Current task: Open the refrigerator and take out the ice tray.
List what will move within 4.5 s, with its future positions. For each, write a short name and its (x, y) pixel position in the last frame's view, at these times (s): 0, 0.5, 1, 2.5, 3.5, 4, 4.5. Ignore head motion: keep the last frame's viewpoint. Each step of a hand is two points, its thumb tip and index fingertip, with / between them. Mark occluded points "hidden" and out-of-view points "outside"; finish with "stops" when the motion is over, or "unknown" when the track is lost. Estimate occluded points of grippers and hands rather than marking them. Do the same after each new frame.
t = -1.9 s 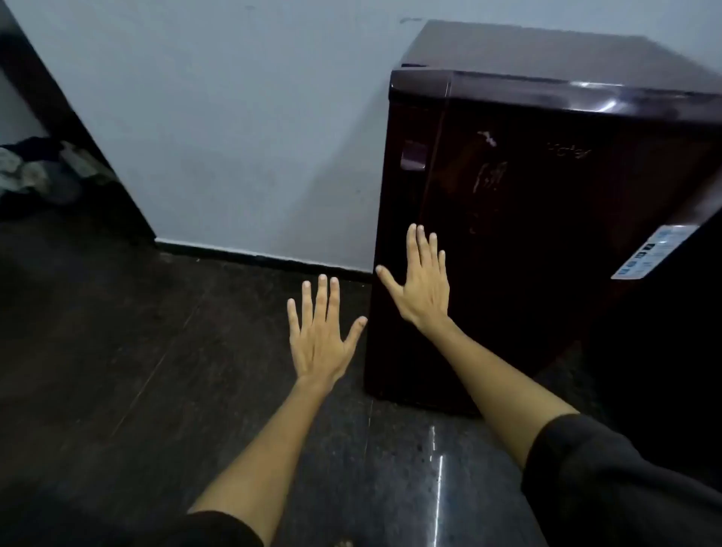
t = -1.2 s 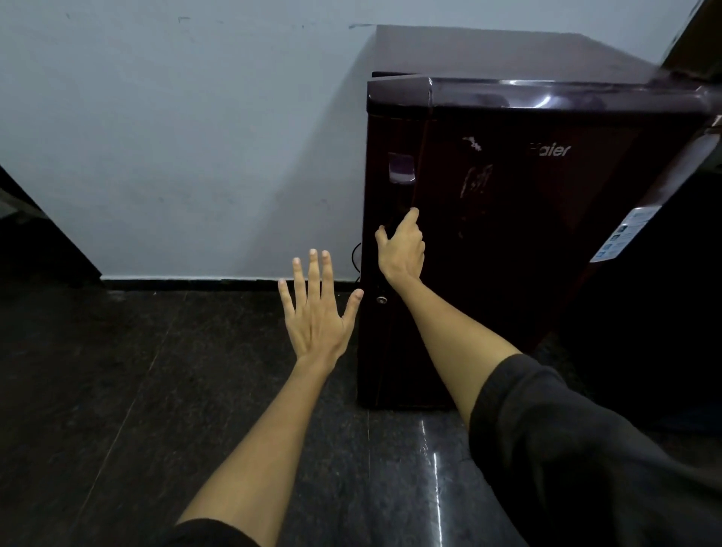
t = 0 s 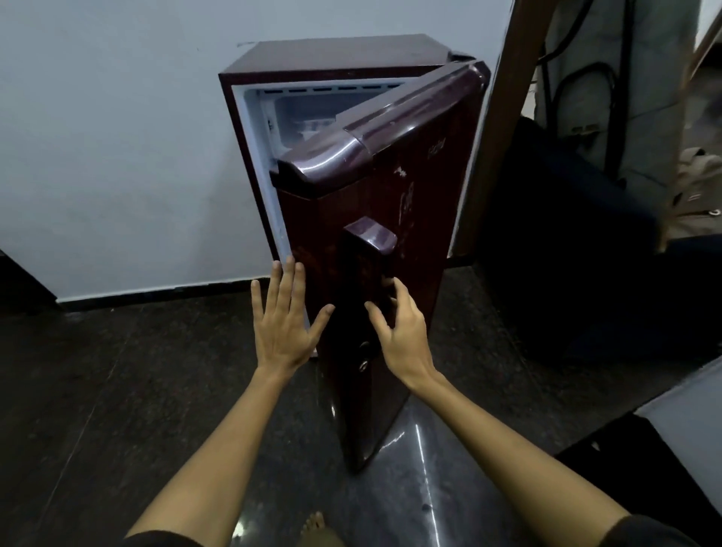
maroon refrigerator door: (389, 231) (462, 272) (531, 276) (529, 256) stops
white plastic ice tray: (318, 127) (318, 127) (318, 127) (318, 127) (318, 127) (343, 128) (337, 129)
left hand: (331, 305)/(298, 262) (461, 348)/(457, 305) (580, 360)/(612, 315) (400, 368)/(381, 316) (316, 142)/(294, 129) (315, 119)/(299, 121) (310, 131)/(295, 128)
right hand: (375, 304)/(383, 277) (523, 333)/(539, 301) (639, 320)/(655, 303) (443, 343)/(454, 328) (358, 127)/(374, 123) (371, 113)/(381, 116) (380, 122)/(373, 129)

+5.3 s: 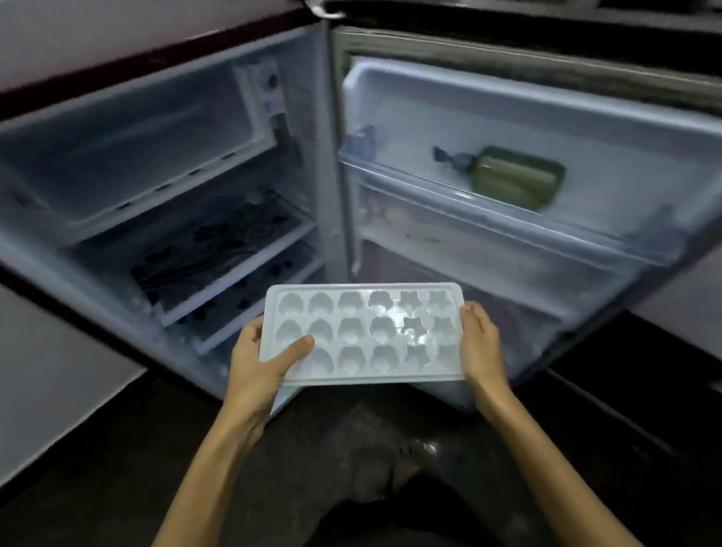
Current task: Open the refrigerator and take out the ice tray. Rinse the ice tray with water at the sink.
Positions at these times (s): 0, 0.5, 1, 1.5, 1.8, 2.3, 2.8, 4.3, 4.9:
white plastic ice tray: (363, 333) (581, 472) outside outside outside outside outside outside outside
left hand: (310, 336)/(286, 316) (547, 433)/(536, 398) outside outside outside outside outside outside outside
right hand: (463, 307)/(448, 322) outside outside unknown

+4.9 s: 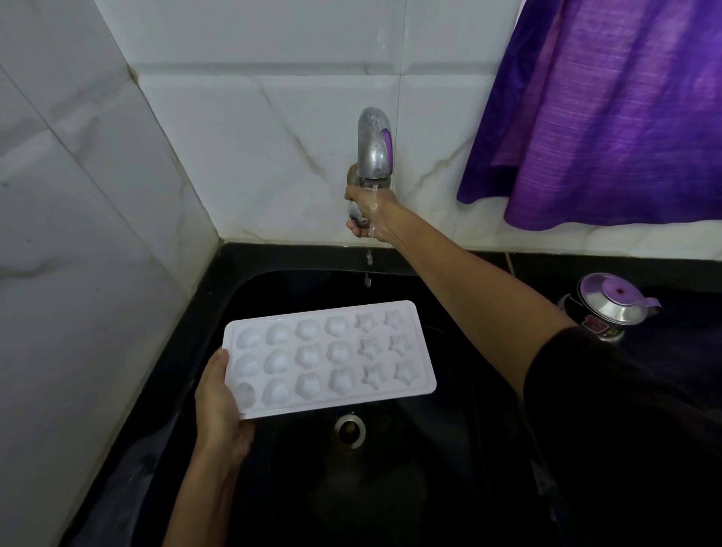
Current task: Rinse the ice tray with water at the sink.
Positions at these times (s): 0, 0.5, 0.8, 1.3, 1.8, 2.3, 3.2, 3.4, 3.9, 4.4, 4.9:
white plastic ice tray: (326, 358) (325, 351) (343, 349) (344, 346) (344, 345) (368, 342) (371, 338) (380, 338) (383, 334) (379, 337) (390, 332)
left hand: (228, 351)/(257, 344) (231, 342)/(256, 336) (253, 337)/(274, 331) (249, 337)/(270, 330) (251, 338)/(272, 332) (272, 333)/(291, 326) (276, 331)/(295, 322) (282, 330)/(302, 322) (284, 331)/(305, 321) (284, 331)/(305, 321) (298, 327)/(317, 320)
right hand: (348, 199)/(349, 202) (374, 248)/(387, 238) (363, 361)/(401, 309) (358, 360)/(393, 300) (360, 364)/(392, 300) (351, 364)/(379, 297) (352, 411)/(364, 331) (345, 373)/(367, 301) (358, 362)/(375, 297) (358, 377)/(374, 309) (344, 397)/(353, 324)

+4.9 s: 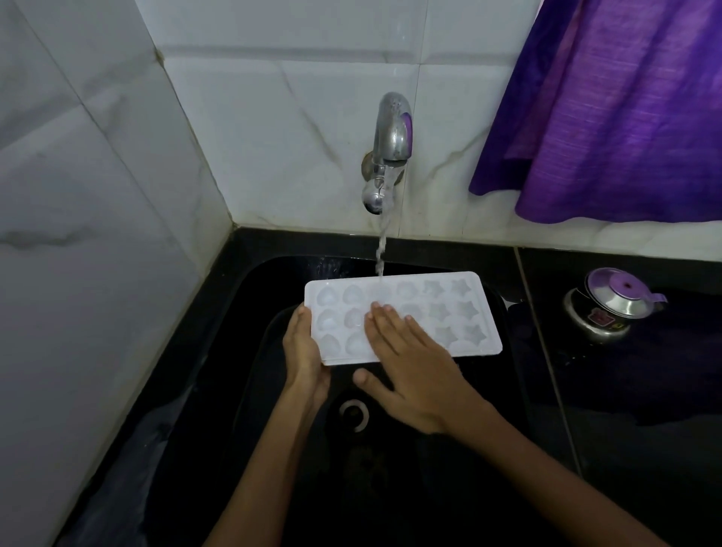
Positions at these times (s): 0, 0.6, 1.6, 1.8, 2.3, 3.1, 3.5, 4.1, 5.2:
white plastic ice tray: (399, 317) (409, 320) (384, 308) (383, 321) (378, 337) (385, 387) (395, 429) (404, 439) (376, 384)
left hand: (310, 308)/(328, 303) (321, 310)/(341, 307) (291, 303)/(313, 301) (295, 308)/(315, 303) (280, 328)/(300, 321) (295, 375)/(303, 386) (302, 419)/(312, 412) (276, 441)/(295, 451) (285, 376)/(302, 367)
right hand: (355, 371)/(365, 306) (347, 370)/(351, 307) (318, 395)/(316, 332) (348, 356)/(357, 298) (377, 392)/(377, 333) (474, 384)/(470, 365) (484, 437)/(485, 429) (533, 449)/(533, 468) (491, 408)/(479, 407)

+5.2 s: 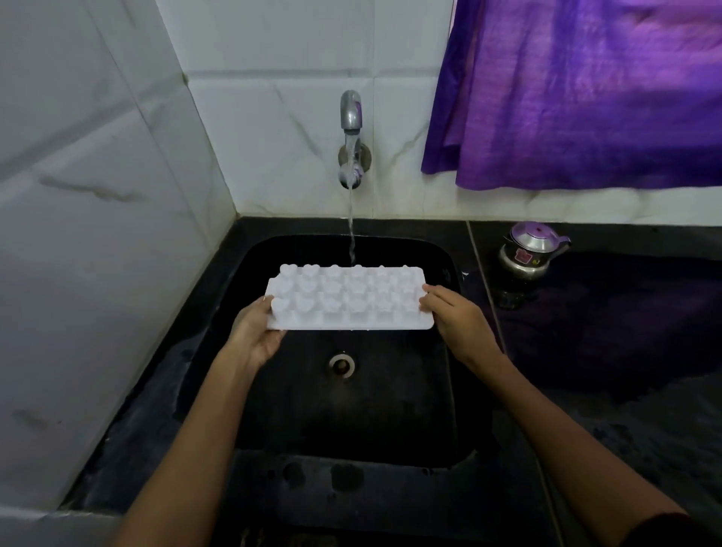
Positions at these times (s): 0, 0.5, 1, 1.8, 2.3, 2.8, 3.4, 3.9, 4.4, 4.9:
white plastic ice tray: (349, 298) (336, 284) (341, 281) (342, 271) (352, 274) (359, 274) (374, 273) (381, 267) (385, 271) (377, 267)
left hand: (282, 295)/(294, 288) (277, 288)/(284, 274) (282, 280)/(289, 267) (284, 276)/(289, 265) (292, 281)/(298, 270) (298, 279)/(303, 269) (315, 274)/(321, 266) stops
right hand: (433, 310)/(425, 312) (352, 271)/(374, 249) (357, 271)/(380, 243) (324, 277)/(340, 244) (325, 275)/(338, 244) (324, 266)/(337, 239) (318, 286)/(332, 254) (317, 267)/(327, 242) (314, 265)/(319, 243) (330, 273)/(336, 253)

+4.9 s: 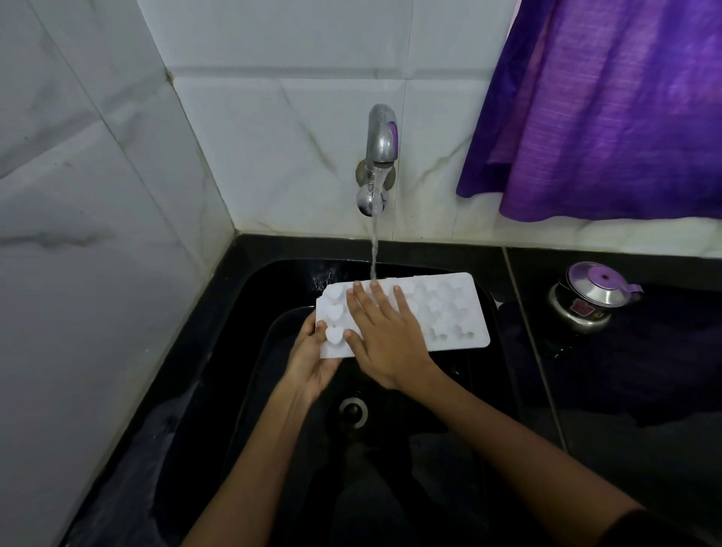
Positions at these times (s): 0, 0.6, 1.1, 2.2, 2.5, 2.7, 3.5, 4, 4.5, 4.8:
white plastic ice tray: (402, 315) (360, 320) (349, 345) (394, 431) (397, 421) (401, 416) (400, 411) (368, 386) (326, 340) (326, 333)
left hand: (331, 319)/(337, 304) (293, 326)/(294, 304) (275, 348)/(275, 342) (290, 426)/(294, 427) (290, 424)/(297, 419) (287, 418)/(289, 407) (273, 413)/(292, 397) (264, 365)/(292, 358) (235, 328)/(260, 328) (235, 325)/(259, 322)
right hand: (346, 327)/(352, 296) (422, 317)/(435, 291) (424, 342)/(415, 338) (487, 429)/(493, 434) (505, 426)/(499, 425) (508, 424)/(508, 424) (501, 414)/(501, 417) (459, 383)/(459, 383) (376, 311)/(376, 307) (365, 314)/(375, 305)

